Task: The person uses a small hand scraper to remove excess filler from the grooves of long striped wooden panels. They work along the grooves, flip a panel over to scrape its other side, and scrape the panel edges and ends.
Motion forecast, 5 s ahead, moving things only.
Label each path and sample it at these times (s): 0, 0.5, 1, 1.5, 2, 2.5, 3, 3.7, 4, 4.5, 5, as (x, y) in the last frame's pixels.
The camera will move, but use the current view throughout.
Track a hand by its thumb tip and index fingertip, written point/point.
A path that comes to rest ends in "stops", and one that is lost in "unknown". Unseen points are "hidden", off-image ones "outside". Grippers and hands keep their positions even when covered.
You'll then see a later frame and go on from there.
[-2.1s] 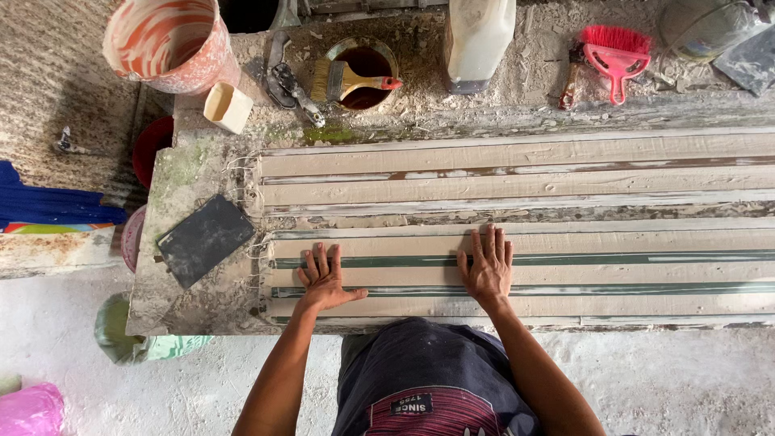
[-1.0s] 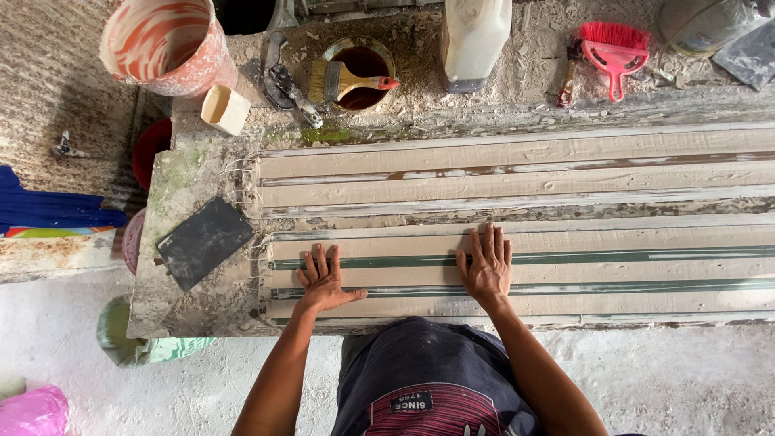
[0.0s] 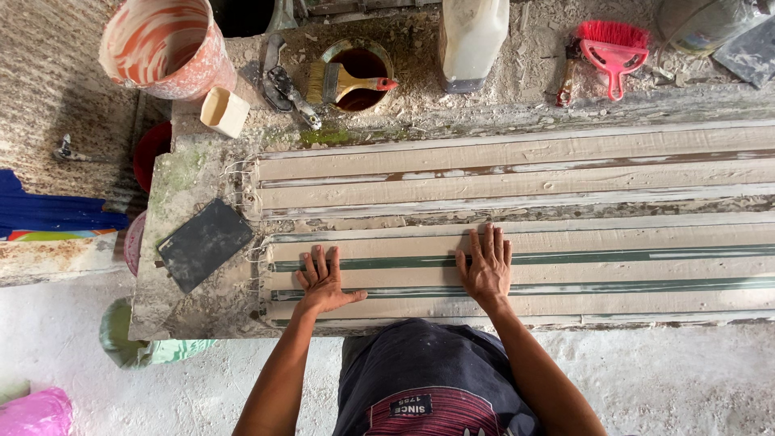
small hand scraper: (567, 75) (567, 75) (567, 75) (559, 99) (466, 193) (298, 347) (285, 328) (285, 323) (282, 320) (286, 306) (282, 311)
left hand: (366, 297)/(334, 249) (365, 300)/(333, 252) (364, 311)/(332, 262) (368, 314)/(337, 267) (357, 304)/(347, 265) (293, 312)/(285, 296) (328, 296)/(317, 304) (326, 298)/(320, 296) (322, 301)/(320, 292) (270, 294)/(268, 286) (330, 280)/(326, 277)
right hand: (459, 253)/(474, 229) (465, 250)/(476, 230) (536, 120)/(558, 95) (557, 123)/(553, 130) (467, 207)/(459, 216) (306, 364)/(311, 338) (286, 351)/(297, 326) (285, 342)/(299, 313) (281, 337)/(297, 308) (281, 320)/(298, 306) (280, 322)/(293, 295)

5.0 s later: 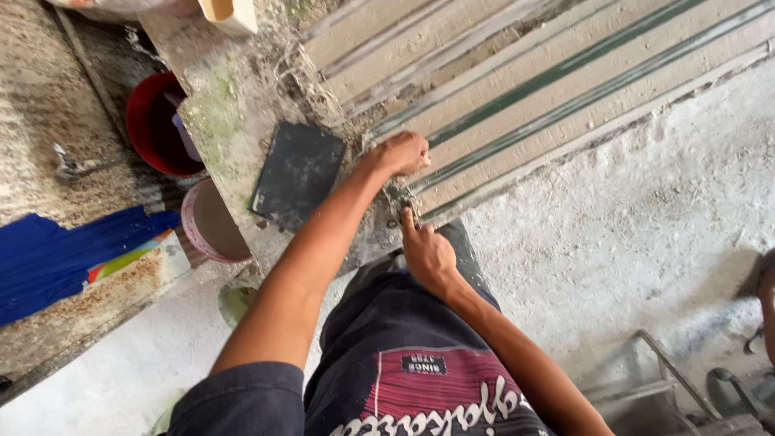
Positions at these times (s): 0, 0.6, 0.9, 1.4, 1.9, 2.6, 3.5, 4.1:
small hand scraper: (407, 211) (397, 189) (398, 190) (387, 158) (384, 174) (434, 193) (409, 170) (397, 180)
left hand: (427, 163)/(419, 162) (378, 137)/(366, 121) (378, 162)/(371, 179) (409, 133)/(398, 143) (366, 145)/(365, 152) (399, 159)/(382, 145) (378, 173)/(381, 180) (395, 135)/(382, 146)
right hand: (406, 224)/(401, 194) (399, 210)/(402, 185) (396, 208)/(399, 183) (391, 189)/(389, 165) (393, 206)/(390, 177) (437, 211)/(442, 190) (412, 190)/(413, 167) (401, 195)/(399, 169)

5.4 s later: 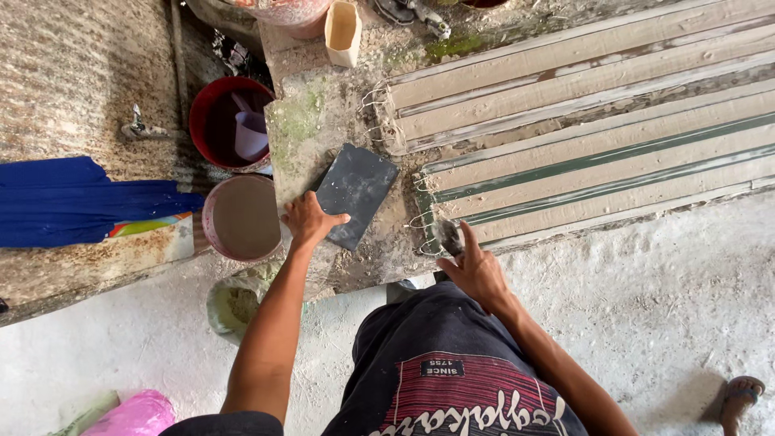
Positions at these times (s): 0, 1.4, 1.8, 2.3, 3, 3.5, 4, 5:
small hand scraper: (452, 240) outside outside (644, 131) (636, 189) (497, 249) (476, 280) (552, 262)
dark rectangular plate: (355, 194) outside outside outside hidden hidden hidden hidden
dark notched plate: hidden (314, 215) (311, 219) (367, 145) outside hidden hidden hidden
left hand: (347, 218)/(313, 193) (325, 253)/(303, 205) (328, 262)/(314, 227) (364, 175)/(356, 165) outside (403, 241)/(370, 224) (426, 247)/(424, 253) (415, 247)/(404, 251)
right hand: (445, 257)/(456, 233) outside outside (622, 131)/(621, 131) (631, 194)/(645, 182) (509, 260)/(497, 238) (486, 293)/(481, 274) (559, 270)/(554, 273)

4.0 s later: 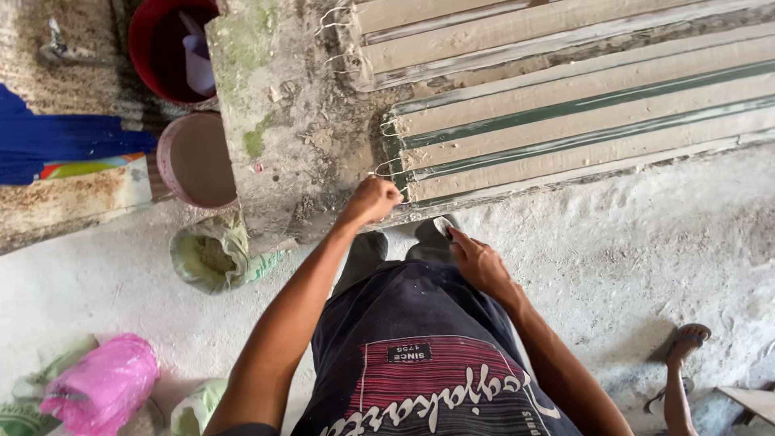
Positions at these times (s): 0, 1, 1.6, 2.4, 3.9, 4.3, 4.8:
small hand scraper: (447, 233) (526, 215) (487, 206) (432, 219) (522, 190) (444, 217) (417, 212)
left hand: (398, 197)/(396, 203) (386, 196)/(375, 201) (376, 188)/(370, 193) (386, 189)/(380, 193) (379, 174)/(380, 180) (383, 176)/(385, 185) (389, 179)/(387, 186)
right hand: (455, 245)/(452, 226) (532, 224)/(527, 227) (477, 211)/(478, 217) (433, 221)/(436, 226) (559, 200)/(532, 188) (486, 215)/(462, 205) (455, 222)/(436, 208)

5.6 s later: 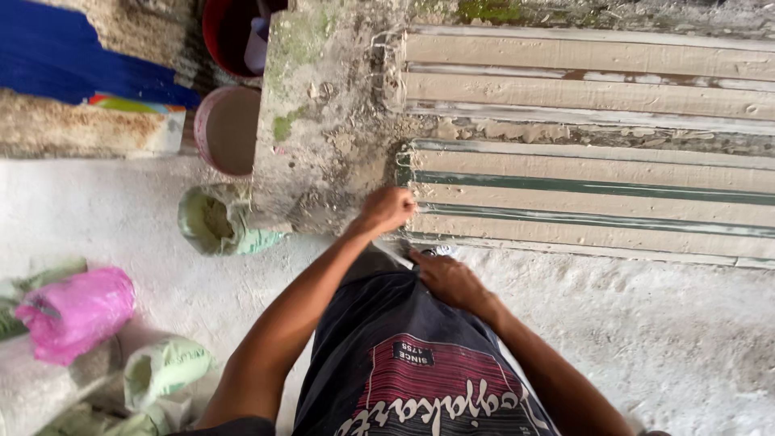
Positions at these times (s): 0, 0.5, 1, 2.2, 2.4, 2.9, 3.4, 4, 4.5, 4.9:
small hand scraper: (409, 252) (402, 205) (409, 199) (393, 207) (405, 172) (386, 211) (383, 238) (372, 173) (360, 140) (345, 192)
left hand: (412, 209)/(409, 211) (383, 194)/(388, 184) (366, 189)/(368, 182) (361, 184)/(364, 178) (363, 181)/(365, 175) (357, 173)/(358, 166) (357, 171)/(357, 161) (342, 173)/(342, 160) (333, 172)/(333, 158) (314, 169)/(315, 152)
right hand: (426, 261)/(418, 244) (396, 210)/(399, 196) (394, 222)/(404, 213) (387, 223)/(401, 198) (399, 192)/(401, 183) (385, 218)/(392, 196) (379, 239)/(388, 217) (365, 192)/(367, 178) (358, 167)/(361, 146) (343, 213)/(344, 186)

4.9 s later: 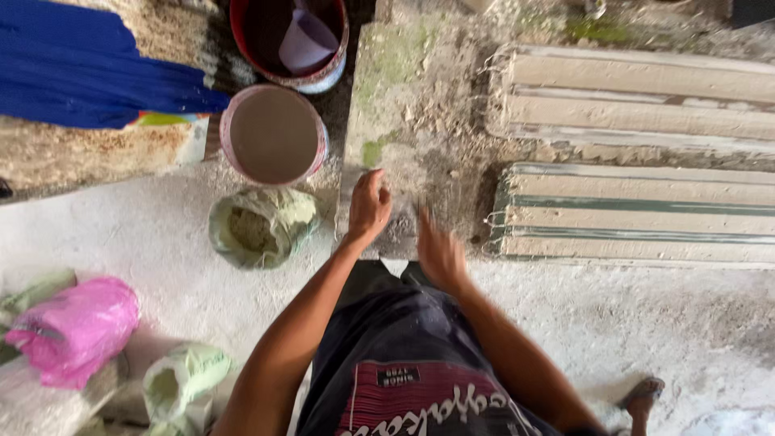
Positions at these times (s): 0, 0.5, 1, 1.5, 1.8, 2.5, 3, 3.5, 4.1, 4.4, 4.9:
small hand scraper: (421, 212) (442, 264) (436, 254) (343, 223) (381, 214) (483, 291) (491, 310) (514, 287) (641, 299) (744, 285) outside
left hand: (383, 187)/(383, 168) (369, 199)/(361, 184) (354, 199)/(343, 178) (299, 205)/(287, 198) (320, 207)/(326, 212) (364, 186)/(357, 180) (412, 192)/(404, 198) (476, 228)/(475, 218) (646, 245)/(650, 231) (704, 254)/(728, 229) (720, 253)/(767, 211)
right hand: (421, 234)/(420, 206) (446, 280)/(428, 254) (456, 269)/(430, 248) (346, 224)/(362, 250) (387, 229)/(391, 228) (476, 282)/(486, 270) (498, 299)/(511, 293) (532, 271)/(535, 259) (660, 293)/(657, 284) (748, 288)/(740, 278) outside/(770, 285)

